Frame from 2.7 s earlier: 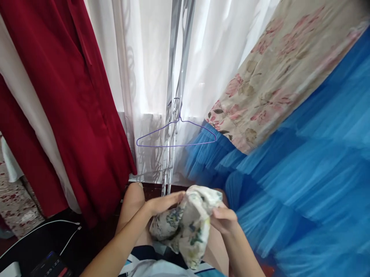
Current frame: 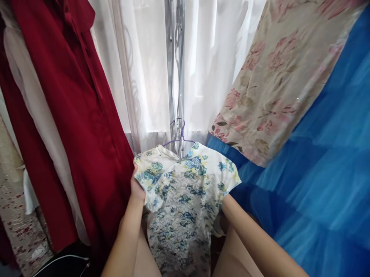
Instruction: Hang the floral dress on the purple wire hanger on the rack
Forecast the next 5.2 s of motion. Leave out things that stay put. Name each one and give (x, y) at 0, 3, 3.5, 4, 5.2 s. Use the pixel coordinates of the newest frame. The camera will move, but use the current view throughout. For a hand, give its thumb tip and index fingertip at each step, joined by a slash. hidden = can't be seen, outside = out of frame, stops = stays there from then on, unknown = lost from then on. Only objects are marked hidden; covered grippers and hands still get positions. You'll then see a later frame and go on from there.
white dress with blue flowers: (182, 200) (171, 203) (175, 199) (181, 193) (178, 190)
right hand: (217, 156)/(216, 153) (195, 225)/(196, 231) (193, 231)/(196, 241) (187, 233)/(191, 249) (181, 163)/(183, 170)

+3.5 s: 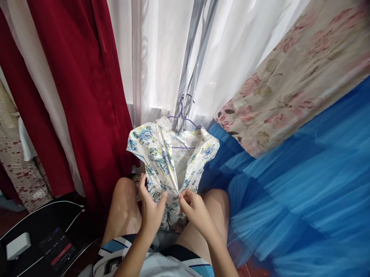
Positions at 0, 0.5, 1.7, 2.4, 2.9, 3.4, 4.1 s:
white dress with blue flowers: (169, 169) (176, 165) (175, 160) (181, 158) (179, 195) (198, 195) (174, 171)
left hand: (163, 191)/(145, 175) (172, 199)/(171, 205) (179, 138)/(182, 133) unknown
right hand: (180, 196)/(181, 203) (175, 196)/(175, 208) (184, 136)/(184, 144) (179, 165)/(182, 172) (176, 200)/(171, 190) (209, 166)/(212, 170) (195, 131)/(196, 136)

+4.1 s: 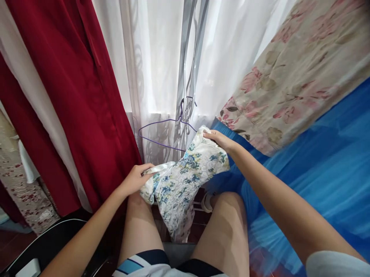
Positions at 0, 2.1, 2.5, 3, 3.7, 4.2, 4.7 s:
white dress with blue flowers: (182, 181) (169, 193) (145, 240) (149, 256) (184, 170) (181, 181) (184, 178)
purple wire hanger: (176, 134) (143, 142) (142, 204) (130, 228) (209, 127) (189, 136) (194, 134)
left hand: (156, 174)/(156, 176) (148, 138)/(152, 155) (172, 159)/(165, 184) (147, 165)/(156, 183) (159, 200)/(167, 186) (171, 196)/(165, 187) (176, 223)/(178, 205)
right hand: (200, 136)/(201, 141) (191, 269)/(182, 244) (184, 211)/(185, 175) (175, 240)/(174, 198) (227, 154)/(237, 128) (221, 159)/(218, 129) (201, 204)/(197, 198)

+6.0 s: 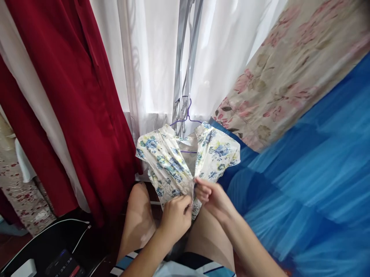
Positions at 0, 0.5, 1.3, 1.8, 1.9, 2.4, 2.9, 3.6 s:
white dress with blue flowers: (184, 165) (184, 169) (188, 162) (202, 170) (201, 169) (207, 214) (200, 213) (170, 175)
right hand: (196, 178)/(202, 189) (193, 133)/(194, 138) (199, 158)/(201, 164) (216, 176)/(217, 182) (212, 183)/(213, 187) (208, 193)/(203, 184) (222, 191)/(217, 193) (191, 146)/(191, 153)

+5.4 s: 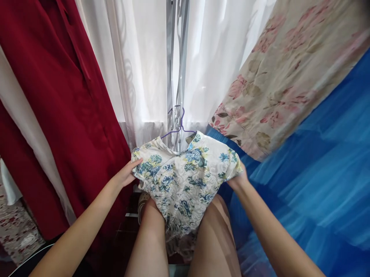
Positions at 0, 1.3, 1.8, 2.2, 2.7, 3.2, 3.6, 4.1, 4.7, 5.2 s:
white dress with blue flowers: (184, 181) hidden hidden hidden (165, 194) (171, 183) (171, 188) (174, 191) (179, 188) (174, 194)
purple wire hanger: (181, 136) hidden hidden hidden (174, 143) stops
right hand: (233, 148)/(215, 152) (269, 227)/(247, 231) (231, 216)/(222, 223) (190, 209)/(190, 209) (181, 212)/(187, 226) (173, 221)/(173, 234) (177, 153)/(178, 161) (180, 151)/(180, 158) (180, 146)/(181, 154) (177, 151)/(177, 159)

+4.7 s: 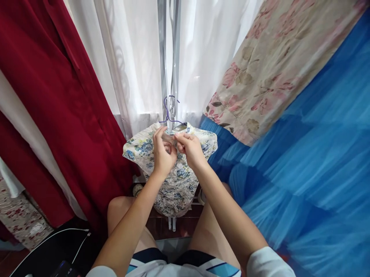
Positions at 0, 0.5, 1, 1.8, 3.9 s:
white dress with blue flowers: (175, 171) (170, 176) (172, 161) (185, 218) (173, 177)
left hand: (176, 143)/(167, 128) (171, 135)/(171, 134) (127, 146)/(128, 148) (195, 191)/(195, 186) (150, 130)/(144, 134)
right hand: (175, 133)/(176, 141) (172, 138)/(173, 145) (175, 158)/(176, 164) (198, 192)/(192, 194) unknown

